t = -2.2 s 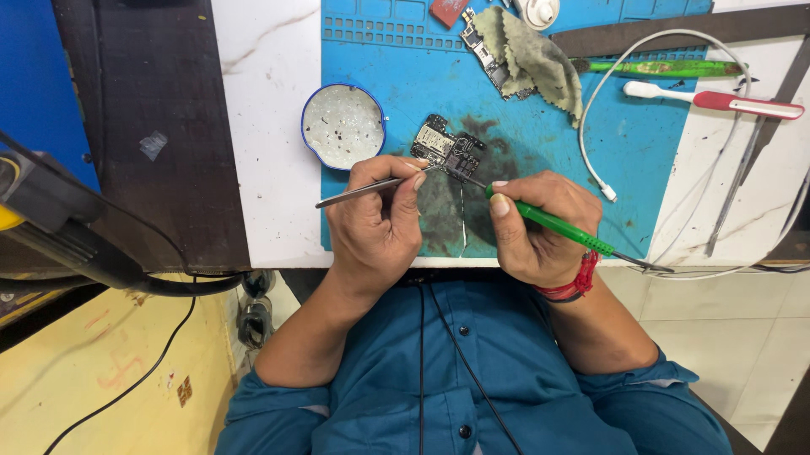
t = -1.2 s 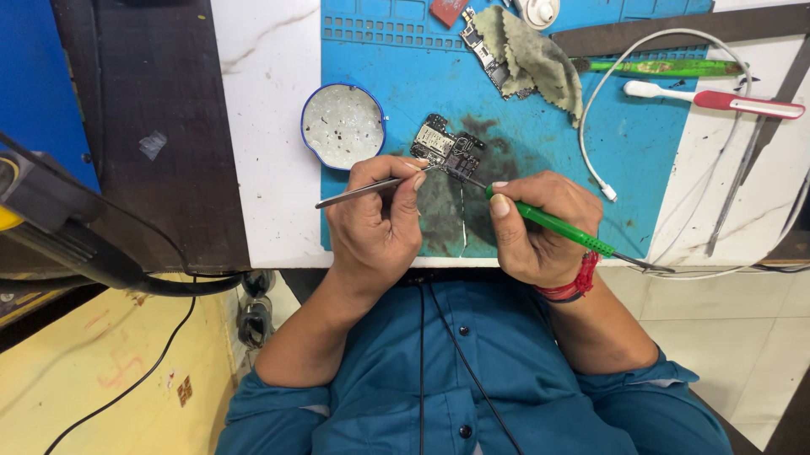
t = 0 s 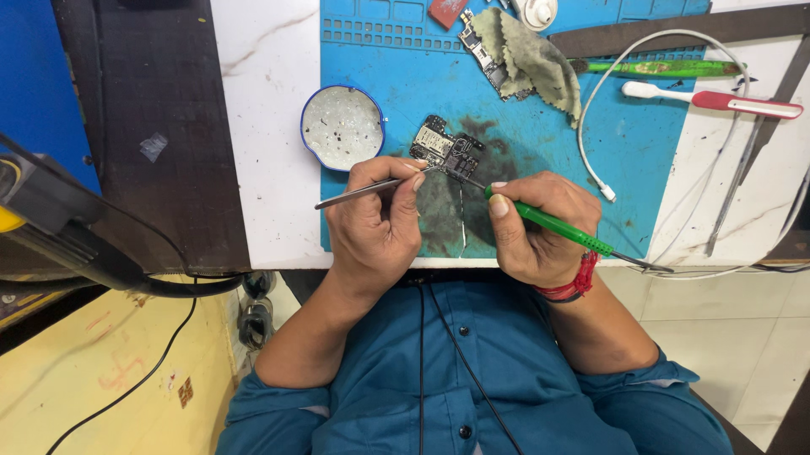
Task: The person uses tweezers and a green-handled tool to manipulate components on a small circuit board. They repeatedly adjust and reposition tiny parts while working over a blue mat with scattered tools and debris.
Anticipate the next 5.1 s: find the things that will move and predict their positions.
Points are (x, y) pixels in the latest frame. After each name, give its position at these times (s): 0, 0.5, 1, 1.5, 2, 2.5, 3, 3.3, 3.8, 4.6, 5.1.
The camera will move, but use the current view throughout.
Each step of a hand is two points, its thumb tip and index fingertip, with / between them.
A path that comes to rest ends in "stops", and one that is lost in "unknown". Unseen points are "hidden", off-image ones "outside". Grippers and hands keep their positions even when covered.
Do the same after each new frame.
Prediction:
metal tweezers: (375, 187) (374, 189) (374, 185) (376, 167) (380, 171) (363, 179) (370, 179) (375, 180) (391, 179) (406, 171) (404, 173)
green-handled soldering iron: (535, 216) (535, 216) (533, 195) (498, 168) (501, 161) (504, 157) (517, 191) (521, 193) (554, 220) (542, 223) (544, 225)
small black circuit board: (447, 149) (447, 149) (447, 149) (452, 139) (452, 135) (450, 141) (453, 165) (458, 171) (463, 166) stops
left hand: (416, 175)/(405, 169) (416, 175)/(405, 169) (414, 173)/(404, 167) (422, 158)/(408, 151) (423, 166)/(416, 151) (413, 172)/(404, 156) (416, 170)/(406, 160) (419, 171)/(408, 165) (433, 178)/(430, 165) (446, 165)/(442, 159) (446, 167)/(441, 160)
right hand: (499, 191)/(502, 189) (499, 191)/(502, 189) (499, 178)/(503, 157) (481, 162)/(476, 130) (493, 162)/(484, 124) (487, 164)/(490, 127) (506, 186)/(500, 153) (503, 188)/(502, 152) (538, 205)/(541, 184) (517, 206)/(530, 202) (518, 207)/(531, 203)

